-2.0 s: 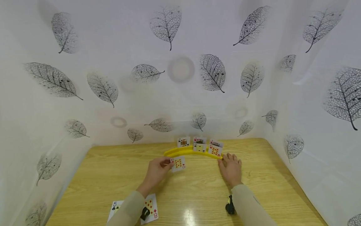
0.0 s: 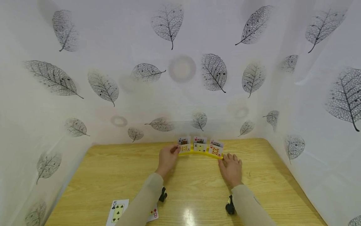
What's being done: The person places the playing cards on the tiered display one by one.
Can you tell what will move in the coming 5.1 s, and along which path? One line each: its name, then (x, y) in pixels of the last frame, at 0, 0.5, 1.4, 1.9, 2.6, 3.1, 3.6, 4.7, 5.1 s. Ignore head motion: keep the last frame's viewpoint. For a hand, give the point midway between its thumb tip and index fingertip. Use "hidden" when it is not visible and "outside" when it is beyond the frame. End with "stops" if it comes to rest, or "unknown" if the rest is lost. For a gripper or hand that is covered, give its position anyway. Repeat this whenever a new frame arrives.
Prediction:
eight of diamonds playing card: (153, 213) (153, 213) (153, 213) (153, 213) (153, 213) (153, 213) (153, 213) (147, 208) (146, 206)
left hand: (180, 148) (181, 147) (182, 148) (182, 148) (174, 155) (166, 165) (160, 177) (147, 204) (146, 205)

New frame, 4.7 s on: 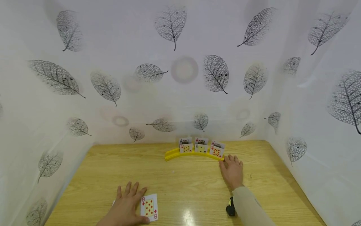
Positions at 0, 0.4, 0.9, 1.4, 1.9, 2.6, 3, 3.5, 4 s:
eight of diamonds playing card: (149, 208) (148, 206) (149, 204) (149, 204) (148, 204) (149, 197) (151, 192) (153, 177) (157, 166)
left hand: (148, 204) (147, 205) (146, 205) (146, 205) (145, 205) (146, 195) (148, 191) (149, 179) (153, 168)

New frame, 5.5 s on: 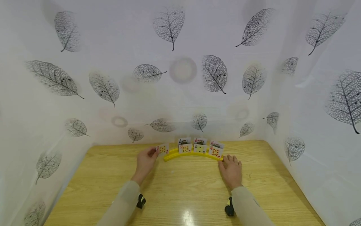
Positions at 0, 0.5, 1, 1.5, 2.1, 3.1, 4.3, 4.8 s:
eight of diamonds playing card: (162, 149) (163, 147) (166, 147) (168, 146) stops
left hand: (158, 151) (159, 148) (162, 148) (165, 148) (166, 148) (167, 148) (160, 154) (151, 167)

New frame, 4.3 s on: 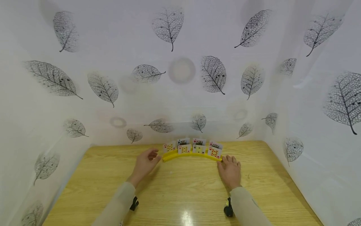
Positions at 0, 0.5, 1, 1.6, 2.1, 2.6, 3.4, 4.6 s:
left hand: (159, 155) (149, 167) (138, 179) (123, 202) (119, 207) stops

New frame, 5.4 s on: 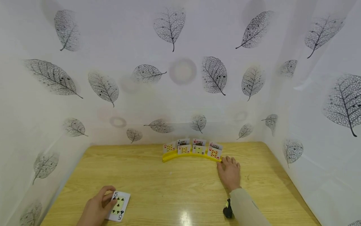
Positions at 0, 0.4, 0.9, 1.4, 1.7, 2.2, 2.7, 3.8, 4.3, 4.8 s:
five of clubs playing card: (118, 206) (120, 203) (130, 193) (140, 184) (143, 178) (153, 169) (158, 162) (167, 154) stops
left hand: (116, 196) (117, 193) (125, 186) (136, 178) (138, 172) (149, 164) (153, 160) (162, 153) (165, 152) (166, 152)

